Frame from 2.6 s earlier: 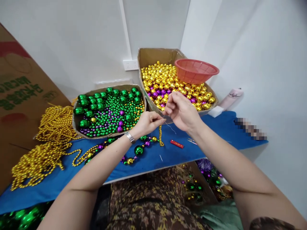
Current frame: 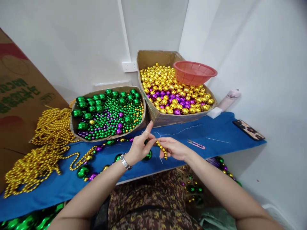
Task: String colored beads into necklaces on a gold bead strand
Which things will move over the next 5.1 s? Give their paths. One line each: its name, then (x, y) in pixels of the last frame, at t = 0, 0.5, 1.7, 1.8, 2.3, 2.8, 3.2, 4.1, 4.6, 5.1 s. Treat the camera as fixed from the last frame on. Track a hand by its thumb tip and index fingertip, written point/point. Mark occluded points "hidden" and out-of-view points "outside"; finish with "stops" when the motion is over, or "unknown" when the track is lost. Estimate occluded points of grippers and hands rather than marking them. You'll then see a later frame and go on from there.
green, purple and gold bead necklace: (125, 153) (125, 153) (124, 153) (124, 153) (122, 151) (129, 152) (118, 147) (133, 152) (137, 152) (138, 147)
left hand: (155, 141)/(154, 123) (157, 139)/(151, 123) (141, 139)/(142, 143) (140, 138)/(140, 142) (143, 134)/(142, 139) (143, 118)/(144, 121) (125, 80)/(124, 90) (134, 118)/(134, 125) (147, 119)/(146, 126) (142, 124)/(143, 129)
right hand: (157, 142)/(153, 146) (160, 151)/(160, 152) (158, 144)/(157, 149) (160, 143)/(159, 147) (164, 128)/(167, 132) (153, 127)/(152, 127) (139, 96)/(153, 101) (145, 125)/(152, 128) (156, 129)/(160, 132) (155, 136)/(154, 128)

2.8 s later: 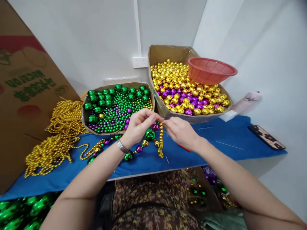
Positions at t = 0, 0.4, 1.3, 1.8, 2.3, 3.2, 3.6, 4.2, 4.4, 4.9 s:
green, purple and gold bead necklace: (139, 148) (131, 143) (144, 149) (147, 149) (148, 145) (146, 147) (145, 147) stops
left hand: (156, 116)/(157, 119) (144, 74)/(142, 84) (148, 115)/(147, 122) (160, 117)/(158, 123) (154, 121)/(154, 126) (155, 132)/(155, 136) (154, 134)/(154, 137) (152, 136)/(154, 140) (150, 138)/(156, 139) (154, 140)/(160, 135)
right hand: (164, 125)/(163, 125) (155, 91)/(168, 98) (157, 122)/(164, 126) (168, 128)/(172, 131) (166, 135)/(165, 127) (161, 140)/(157, 138) (162, 133)/(160, 135) (160, 130)/(160, 133) (157, 135)/(158, 139) (156, 143)/(159, 148)

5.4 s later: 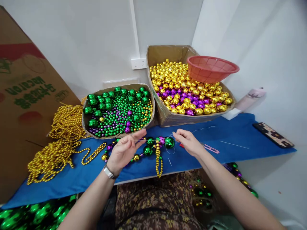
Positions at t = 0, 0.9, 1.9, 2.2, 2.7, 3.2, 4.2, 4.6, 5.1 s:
green, purple and gold bead necklace: (145, 149) (149, 152) (143, 152) (146, 160) hidden hidden (144, 150) stops
pink thread snips: (212, 149) (212, 149) (212, 149) hidden hidden hidden (208, 145) (186, 144) (174, 143)
left hand: (134, 140)/(133, 146) (161, 136)/(162, 141) (154, 134)/(157, 137) (152, 139)/(152, 147) unknown
right hand: (173, 133)/(179, 140) (162, 130)/(159, 128) (160, 142)/(161, 146) (170, 139)/(165, 140) unknown

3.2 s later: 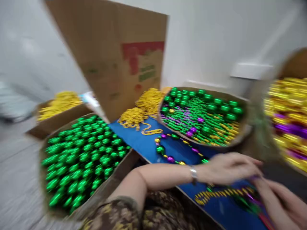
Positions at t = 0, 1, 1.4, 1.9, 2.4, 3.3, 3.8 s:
pink thread snips: hidden outside (288, 220) (271, 200) outside outside outside
red lighter: (285, 224) (285, 224) (285, 224) (285, 224) (285, 224) (265, 196) (257, 193)

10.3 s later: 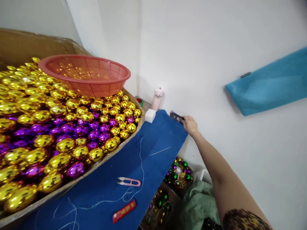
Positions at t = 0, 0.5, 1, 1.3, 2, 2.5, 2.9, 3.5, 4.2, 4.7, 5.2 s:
pink thread snips: (130, 182) (130, 182) (130, 182) (117, 197) (130, 188) stops
phone in patterned case: (177, 118) (179, 122) (181, 125) stops
long white thread: (108, 202) (108, 202) (108, 202) (108, 202) (91, 218) outside (87, 222) (93, 213) stops
right hand: (183, 121)/(181, 117) (179, 127)/(176, 124) (171, 133)/(169, 130) (116, 198)/(111, 190) outside outside outside/(83, 226) outside outside outside outside

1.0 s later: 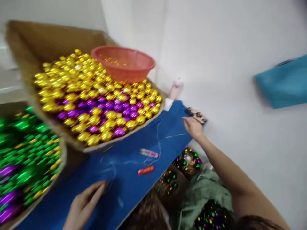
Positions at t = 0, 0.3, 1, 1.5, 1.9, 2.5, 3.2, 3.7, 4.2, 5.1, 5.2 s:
pink thread snips: (149, 153) (138, 164) (145, 163) stops
long white thread: (134, 162) (134, 162) (121, 173) (116, 181) (114, 180) (118, 174) (118, 174) (118, 174) (118, 174) (107, 192) (109, 188)
right hand: (183, 123)/(181, 120) (138, 163)/(134, 158) (117, 206)/(123, 203) (112, 208)/(117, 206) (108, 183)/(111, 182) (148, 202)/(151, 201) (131, 200)/(134, 198) (128, 200)/(130, 203) (111, 217)/(111, 218) outside outside

